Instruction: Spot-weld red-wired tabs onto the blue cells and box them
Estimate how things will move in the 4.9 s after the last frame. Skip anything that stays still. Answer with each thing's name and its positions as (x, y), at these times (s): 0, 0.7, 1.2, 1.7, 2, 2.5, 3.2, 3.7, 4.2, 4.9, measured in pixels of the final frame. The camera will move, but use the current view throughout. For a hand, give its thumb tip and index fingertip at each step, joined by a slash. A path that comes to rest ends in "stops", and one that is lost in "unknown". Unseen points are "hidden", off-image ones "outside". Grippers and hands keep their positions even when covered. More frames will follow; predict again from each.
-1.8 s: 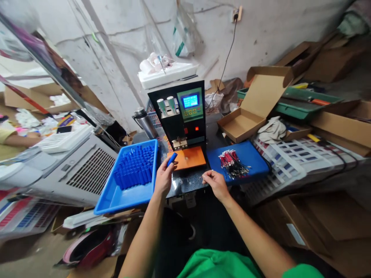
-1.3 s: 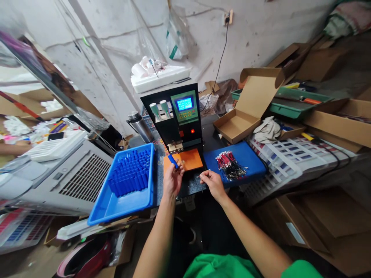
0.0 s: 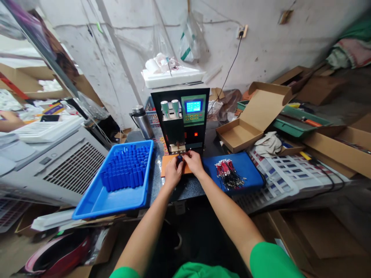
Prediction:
left hand: (182, 162)/(182, 158) (182, 162)/(182, 159) (182, 162)/(182, 160) (182, 162)/(182, 159) (182, 162)/(182, 159) (182, 162)/(183, 159) (182, 162)/(182, 158) (182, 171)/(183, 172) (183, 166)/(183, 165) (183, 162)/(183, 157)
right hand: (183, 153)/(183, 157) (182, 154)/(182, 157) (182, 154)/(183, 157) (182, 154)/(183, 156) (182, 154)/(183, 157) (185, 159)/(187, 161) (187, 158)/(189, 164) (187, 158)/(189, 163) (186, 162)/(188, 165) (189, 155)/(191, 159)

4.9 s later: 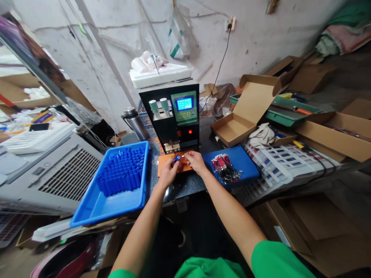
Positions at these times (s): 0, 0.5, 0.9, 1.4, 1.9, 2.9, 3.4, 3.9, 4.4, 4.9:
blue cylindrical cell: (177, 159) (174, 157) (174, 158) (174, 158) (174, 158) (175, 159) (175, 158) (176, 160) (180, 160) (223, 131)
right hand: (183, 153)/(186, 157) (183, 153)/(186, 157) (180, 152)/(183, 157) (175, 153)/(178, 156) (175, 152)/(177, 156) (175, 153)/(178, 156) (175, 153)/(178, 157) (179, 159)/(180, 156) (177, 160)/(180, 161) (222, 130)/(222, 127)

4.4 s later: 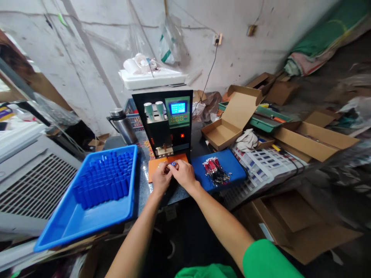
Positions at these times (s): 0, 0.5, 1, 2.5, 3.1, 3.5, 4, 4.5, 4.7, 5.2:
blue cylindrical cell: (173, 164) (214, 136) (216, 144) hidden hidden hidden hidden hidden hidden hidden
shallow cardboard box with hinged lid: (231, 124) (231, 124) (231, 124) (228, 118) (233, 116) (235, 113) (234, 113) (235, 112) (234, 112) (233, 118)
right hand: (169, 165)/(172, 165) (214, 135)/(214, 133) (213, 145)/(216, 144) (236, 114)/(240, 111) (245, 109)/(244, 112) (247, 105)/(246, 109) (252, 110)/(260, 104) (252, 110)/(256, 109) (252, 110)/(256, 107) (237, 124)/(240, 125)

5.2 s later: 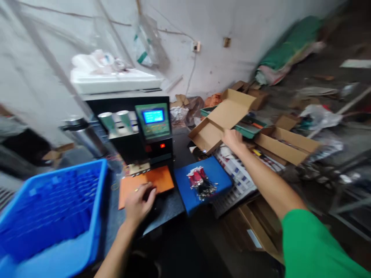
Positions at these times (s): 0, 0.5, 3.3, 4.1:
red-wired tab lead: hidden hidden (170, 196) (162, 192)
left hand: (156, 189)/(155, 185) (124, 231)/(128, 220) (166, 200)/(163, 196) (160, 203)/(158, 205)
right hand: (223, 133)/(226, 133) (190, 182)/(189, 179) (169, 190)/(171, 191) (157, 200)/(160, 200)

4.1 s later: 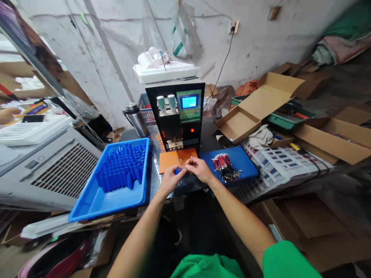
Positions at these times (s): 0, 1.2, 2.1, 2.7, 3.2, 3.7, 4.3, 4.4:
blue cylindrical cell: (178, 171) (178, 154) (176, 154) (176, 154) stops
red-wired tab lead: (189, 161) (184, 153) (179, 151) (180, 152) (182, 155) (184, 157) (180, 161) (181, 161)
left hand: (187, 169)/(185, 172) (182, 156)/(181, 153) (180, 156)/(180, 151) (180, 155)/(181, 153) (180, 156)/(178, 151) (177, 164)/(177, 166) (180, 163)/(180, 164) (179, 164)/(179, 163)
right hand: (185, 165)/(187, 167) (185, 149)/(185, 152) (180, 150)/(180, 153) (182, 151)/(182, 153) (183, 154)/(186, 159) (184, 153)/(187, 158) (181, 161)/(182, 162) (182, 159)/(183, 160)

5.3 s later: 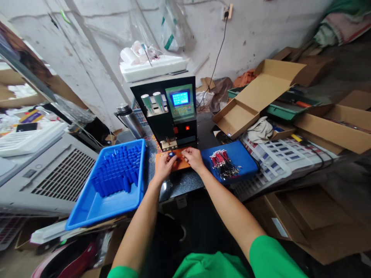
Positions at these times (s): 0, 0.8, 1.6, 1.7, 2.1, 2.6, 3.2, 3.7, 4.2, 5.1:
blue cylindrical cell: (171, 155) (171, 155) (172, 156) (172, 156) (172, 156) (172, 157) (172, 157) (190, 147) (225, 124) hidden
right hand: (181, 151)/(183, 154) (178, 150)/(180, 155) (173, 151)/(175, 154) (174, 150)/(175, 153) (173, 150)/(175, 153) (171, 151)/(176, 154) (174, 151)/(174, 154) (186, 144)/(186, 146) (223, 124)/(225, 123) (224, 124)/(222, 124)

